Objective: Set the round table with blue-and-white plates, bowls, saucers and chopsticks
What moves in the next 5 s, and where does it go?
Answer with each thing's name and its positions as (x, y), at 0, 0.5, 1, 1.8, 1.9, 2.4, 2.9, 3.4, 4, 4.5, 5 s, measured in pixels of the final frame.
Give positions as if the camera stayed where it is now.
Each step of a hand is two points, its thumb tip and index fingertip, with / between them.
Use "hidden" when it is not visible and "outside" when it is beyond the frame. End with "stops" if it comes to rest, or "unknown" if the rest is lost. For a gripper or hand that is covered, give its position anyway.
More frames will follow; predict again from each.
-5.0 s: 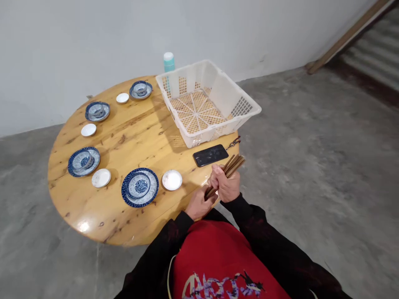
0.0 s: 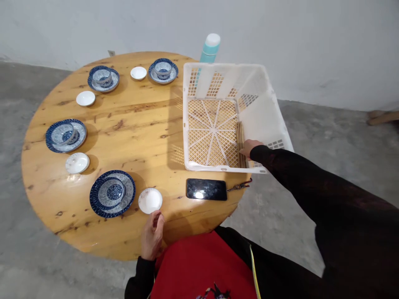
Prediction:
left hand: (162, 215)/(163, 214) (164, 220)/(165, 219) (163, 246)/(167, 249) outside outside outside outside outside outside outside/(6, 108) (32, 83)/(41, 86)
right hand: (242, 152)/(245, 153) (244, 142)/(247, 147) unknown

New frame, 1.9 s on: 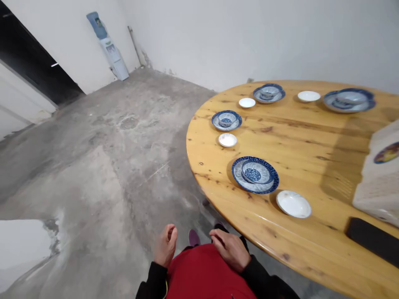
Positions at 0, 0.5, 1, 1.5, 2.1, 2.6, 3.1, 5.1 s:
left hand: (177, 228)/(178, 232) (161, 195)/(163, 198) (152, 158)/(154, 162) (163, 130)/(165, 132) (175, 103)/(177, 106) (187, 83)/(188, 85) (212, 75)/(214, 78) (366, 74)/(357, 80)
right hand: (215, 236)/(210, 238) (177, 192)/(176, 195) (171, 152)/(169, 155) (174, 131)/(172, 134) (182, 105)/(181, 109) (198, 82)/(197, 85) (217, 76)/(216, 79) (291, 59)/(285, 68)

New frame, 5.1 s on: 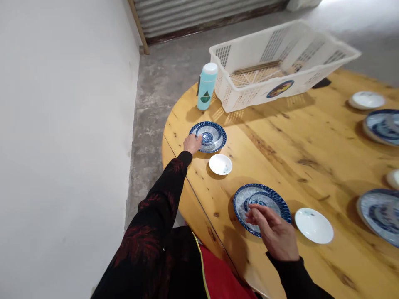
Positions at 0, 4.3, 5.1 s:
blue-and-white bowl: (208, 135) outside outside
left hand: (200, 136)/(200, 141) outside outside
right hand: (252, 213)/(247, 211) outside outside

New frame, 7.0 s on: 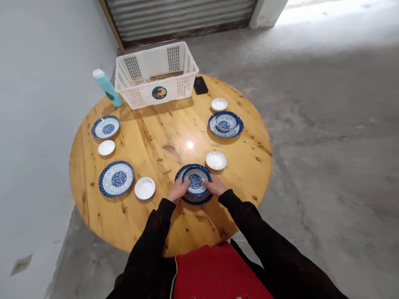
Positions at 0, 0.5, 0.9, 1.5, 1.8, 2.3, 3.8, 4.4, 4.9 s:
blue-and-white bowl: (196, 180) (207, 208) (238, 231) (359, 250) (362, 229) (315, 155) (230, 121) stops
left hand: (190, 180)/(191, 177) (198, 205)/(201, 196) (231, 228)/(234, 222) (345, 251)/(342, 244) (348, 229)/(342, 224) (308, 153)/(301, 157) (229, 124)/(226, 128) (228, 125)/(220, 127) (227, 122)/(216, 127)
right hand: (203, 182)/(198, 179) (215, 207)/(210, 200) (247, 230)/(238, 222) (376, 250)/(349, 240) (377, 228)/(355, 223) (320, 152)/(305, 154) (235, 115)/(231, 115) (234, 116)/(230, 115) (230, 117)/(228, 116)

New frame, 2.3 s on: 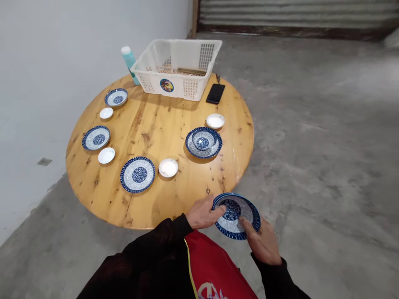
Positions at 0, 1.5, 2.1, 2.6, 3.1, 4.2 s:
blue-and-white bowl: (236, 215) (205, 140) (204, 140) (203, 141) (205, 142) (271, 163)
left hand: (224, 207)/(223, 208) (197, 142)/(195, 145) (196, 143)/(192, 141) (197, 139)/(188, 139) unknown
right hand: (241, 216)/(237, 210) (214, 137)/(214, 136) (213, 138)/(212, 135) (208, 138)/(210, 135) (213, 143)/(203, 139) (281, 163)/(265, 157)

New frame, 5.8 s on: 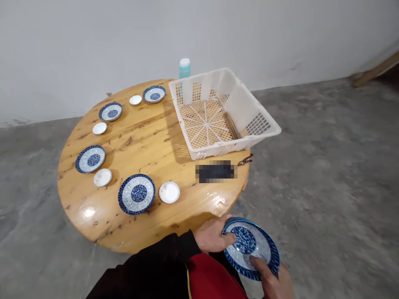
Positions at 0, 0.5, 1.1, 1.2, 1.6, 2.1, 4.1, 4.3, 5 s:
blue-and-white bowl: (250, 248) (270, 206) (272, 141) (269, 132) (218, 101) (196, 104) (189, 106) stops
blue-and-white bowl: hidden hidden hidden hidden (223, 109) (201, 111) hidden (194, 111) (194, 111)
blue-and-white bowl: hidden hidden hidden hidden (223, 112) (201, 113) hidden (194, 113) (194, 113)
blue-and-white bowl: hidden hidden hidden hidden (224, 115) (202, 115) hidden (195, 115) (195, 115)
left hand: (237, 241)/(237, 224) (264, 203)/(252, 188) (262, 142)/(250, 134) (260, 138)/(249, 131) (214, 104)/(215, 106) (195, 105)/(192, 108) (194, 100)/(194, 104) (194, 94)/(190, 96) (182, 215)/(180, 213)
right hand: (253, 253)/(247, 246) (283, 208)/(264, 196) (279, 144)/(267, 141) (274, 136)/(264, 132) (225, 108)/(224, 103) (202, 108)/(200, 104) (202, 96)/(205, 97) (214, 86)/(214, 84) unknown

